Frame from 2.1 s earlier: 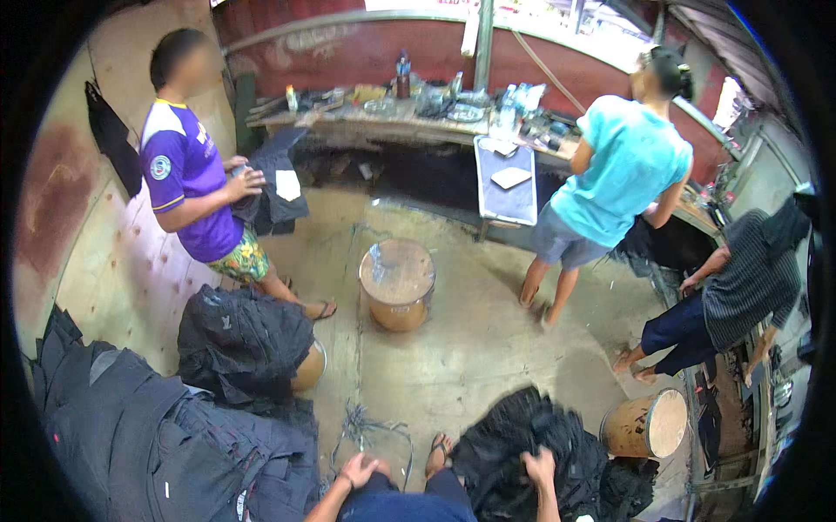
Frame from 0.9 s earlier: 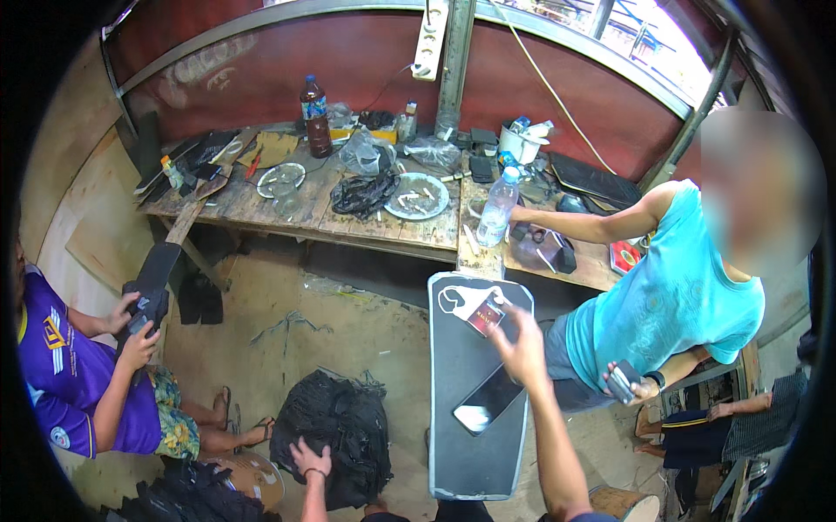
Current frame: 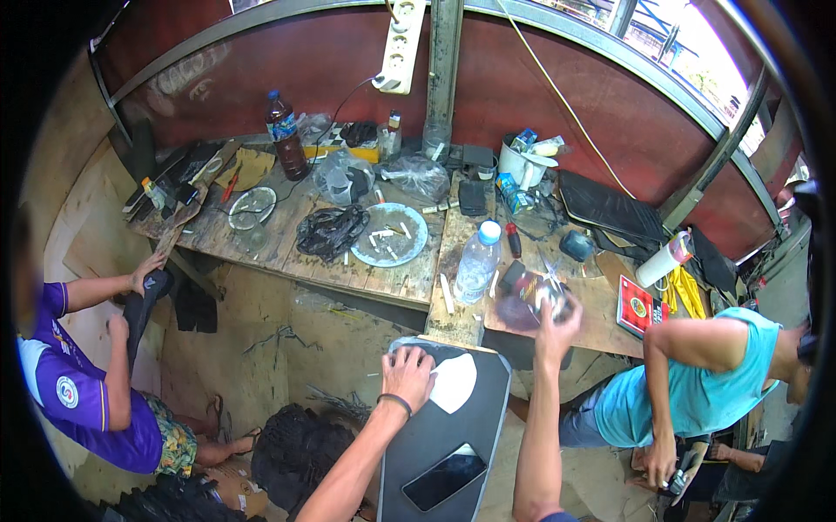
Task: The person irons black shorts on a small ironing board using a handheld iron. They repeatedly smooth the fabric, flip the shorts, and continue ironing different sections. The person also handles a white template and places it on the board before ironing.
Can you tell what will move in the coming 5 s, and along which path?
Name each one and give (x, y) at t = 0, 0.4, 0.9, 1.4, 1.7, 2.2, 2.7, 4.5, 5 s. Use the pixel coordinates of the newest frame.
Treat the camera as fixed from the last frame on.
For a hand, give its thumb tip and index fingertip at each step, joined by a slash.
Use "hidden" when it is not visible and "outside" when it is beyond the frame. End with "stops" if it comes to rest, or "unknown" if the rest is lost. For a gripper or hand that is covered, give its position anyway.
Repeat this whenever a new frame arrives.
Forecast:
red cigarette pack: (529, 294) (478, 231) stops
white mask-shaped template: (453, 382) (389, 408) (343, 448) (369, 464) (391, 478) outside outside hidden hidden
clear water bottle with blue cap: (477, 264) (477, 264) (506, 241) (545, 224) stops
left hand: (435, 373)/(429, 364) (371, 424)/(355, 414) (322, 459)/(310, 447) (355, 474)/(347, 469) (373, 478)/(369, 465) outside outside unknown
right hand: (548, 296)/(568, 292) (488, 218)/(502, 224) (485, 243)/(514, 227) (528, 222)/(559, 213) (562, 333)/(580, 319) outside outside unknown

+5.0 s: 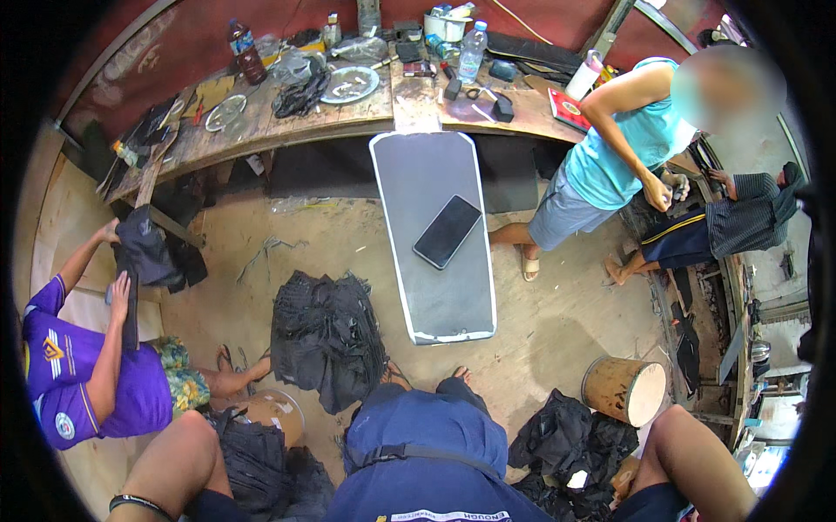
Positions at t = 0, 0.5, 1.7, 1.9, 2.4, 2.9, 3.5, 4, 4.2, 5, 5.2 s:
small pale lighter: (381, 64) (381, 64) (381, 64) (381, 64) (381, 67) (389, 89) (427, 109) (428, 85) (394, 223) (338, 327) (338, 325)

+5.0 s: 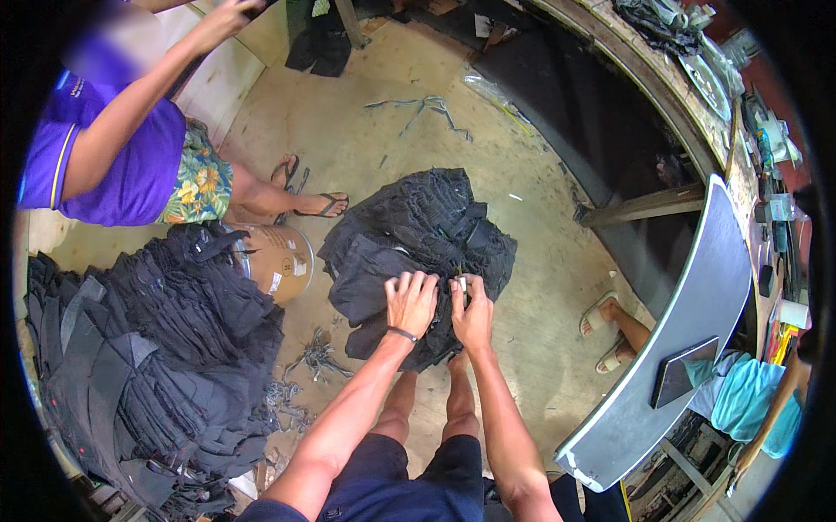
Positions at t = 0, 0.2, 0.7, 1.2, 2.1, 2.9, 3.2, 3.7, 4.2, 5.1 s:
bundle of black shorts: (418, 258) (418, 261) (421, 262) (419, 262) (421, 260) (424, 255) (416, 262) (414, 266) (421, 256) (493, 272)
small pale lighter: (461, 283) (461, 280) (452, 289) (448, 282) (451, 289) (445, 302) (642, 312) (748, 179) hidden hidden
left hand: (433, 290)/(430, 270) (435, 286)/(431, 267) (425, 279)/(427, 283) (433, 291)/(434, 284) (430, 291)/(431, 289) (417, 308)/(417, 303) (397, 327)/(399, 320) (399, 322)/(392, 324) (375, 258)/(354, 242) (420, 217)/(412, 220)
right hand: (457, 282)/(462, 278) (455, 282)/(459, 279) (447, 291)/(453, 289) (447, 286)/(453, 284) (448, 294)/(449, 281) (437, 310)/(444, 294) (587, 321)/(598, 288) (729, 180)/(741, 186) (550, 202)/(560, 199) (562, 331)/(549, 329)

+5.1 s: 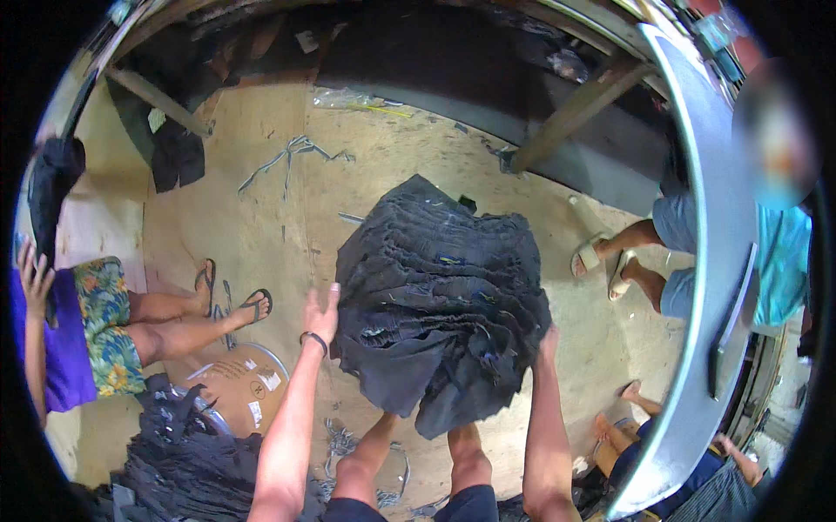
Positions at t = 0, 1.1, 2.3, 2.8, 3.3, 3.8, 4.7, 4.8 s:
bundle of black shorts: (440, 300) (424, 284) stops
black smartphone: (733, 320) (749, 322) (753, 130) (759, 142) stops
black shorts with white logo: hidden (432, 421) (408, 405) (425, 426) (515, 482) (662, 397) (692, 239) (693, 227)
left hand: (332, 286)/(329, 289) (437, 399)/(423, 391) (438, 408)/(416, 405) (478, 465)/(467, 459) outside (729, 259)/(716, 242) (706, 211)/(697, 134) (707, 212)/(697, 135)
right hand: (553, 304)/(539, 307) (704, 307)/(747, 270) (727, 135)/(756, 143) (676, 317)/(673, 315) outside/(565, 500) (723, 307)/(732, 285) (704, 112)/(722, 111) (706, 114)/(720, 112)

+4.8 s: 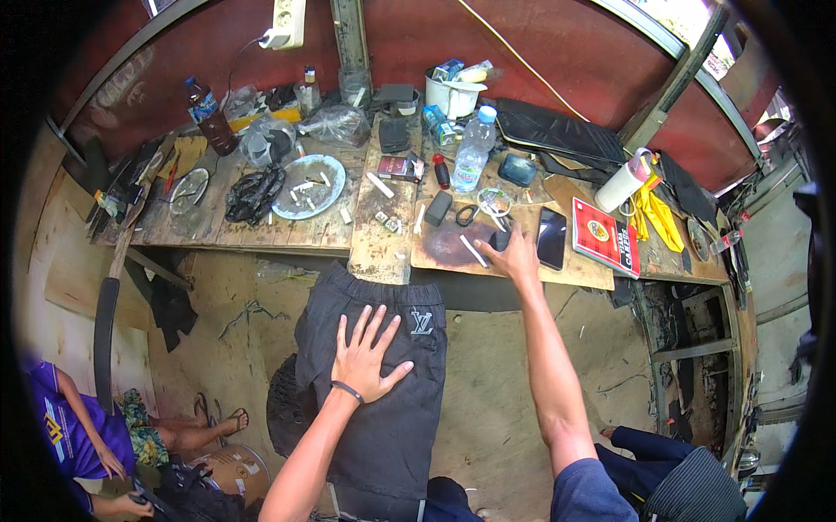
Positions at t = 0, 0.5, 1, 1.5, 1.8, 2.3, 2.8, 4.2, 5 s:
black shorts with white logo: (372, 385) (378, 377) (372, 384) (380, 380) (373, 380) (375, 357) (388, 349) (382, 345) (398, 484)
small black block: (502, 240) (532, 214) stops
blue handheld ironing block: (517, 170) (515, 168) (436, 434) (409, 457) (433, 441) (375, 401) (356, 391) (355, 386) (374, 503)
left hand: (410, 366)/(396, 317) (414, 370)/(401, 323) (422, 371)/(414, 323) (409, 353)/(410, 326) (418, 341)/(415, 307) (431, 314)/(410, 284) (434, 302)/(410, 274) (430, 295)/(404, 265) (355, 490)/(362, 485)
right hand: (483, 248)/(515, 226) (524, 180)/(538, 147) (450, 408)/(450, 392) (406, 445)/(424, 429) (463, 418)/(441, 402) (363, 412)/(372, 378) (355, 410)/(363, 381) (354, 399)/(367, 368) (364, 497)/(383, 476)

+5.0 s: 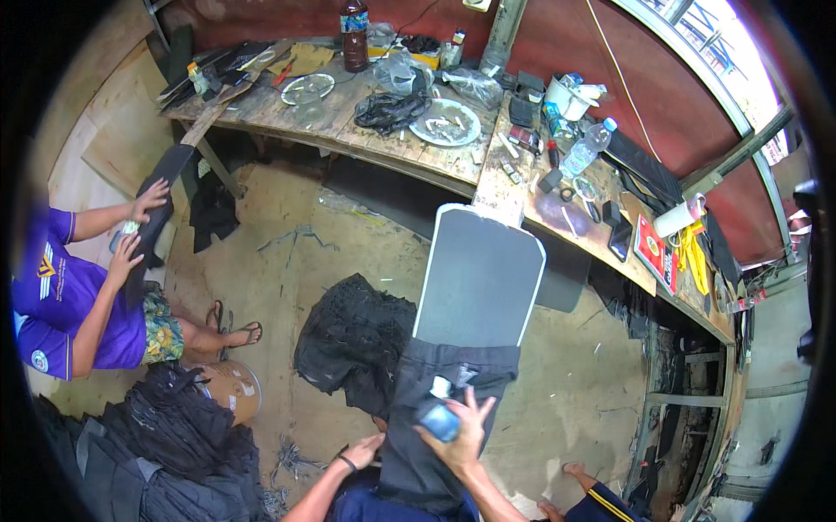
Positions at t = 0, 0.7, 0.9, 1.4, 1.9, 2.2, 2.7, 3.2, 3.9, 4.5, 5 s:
black shorts with white logo: (441, 418) (460, 354) (464, 345) (472, 292) (483, 278) (483, 274) (476, 280) (477, 279) (472, 279) (473, 280) (463, 328)
blue handheld ironing block: (439, 420) (489, 326) (516, 292) (525, 283) (438, 318) (438, 301) (458, 365) (486, 318) (482, 295) (463, 276) (490, 417)
left hand: (382, 422)/(385, 420) (391, 345)/(385, 338) (483, 324)/(448, 265) (497, 258)/(478, 199) (513, 240)/(493, 190) (513, 239)/(493, 181) (510, 238)/(489, 175) (508, 237)/(485, 175) (512, 232)/(492, 174) (513, 232)/(501, 177) (413, 300)/(408, 299)
right hand: (420, 417)/(454, 392) (470, 339)/(502, 312) (495, 297)/(534, 276) (503, 292)/(528, 269) (425, 336)/(439, 307) (427, 330)/(440, 300) (443, 363)/(453, 333) (473, 357)/(490, 335) (471, 330)/(489, 310) (449, 294)/(467, 266) (474, 404)/(493, 430)

